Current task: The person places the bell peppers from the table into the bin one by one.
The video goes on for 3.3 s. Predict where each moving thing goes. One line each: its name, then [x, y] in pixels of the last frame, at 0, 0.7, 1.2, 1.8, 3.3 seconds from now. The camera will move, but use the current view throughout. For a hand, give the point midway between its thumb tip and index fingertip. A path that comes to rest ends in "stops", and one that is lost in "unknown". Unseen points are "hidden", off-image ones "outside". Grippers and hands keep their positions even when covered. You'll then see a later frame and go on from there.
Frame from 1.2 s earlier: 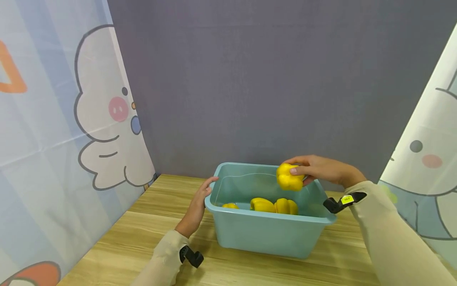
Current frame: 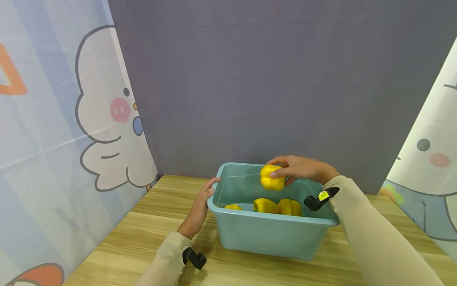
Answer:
yellow bell pepper: [272, 177] [264, 183] [264, 186] [257, 209] [257, 209]
right hand: [270, 173] [261, 180] [261, 181] [263, 178] unknown

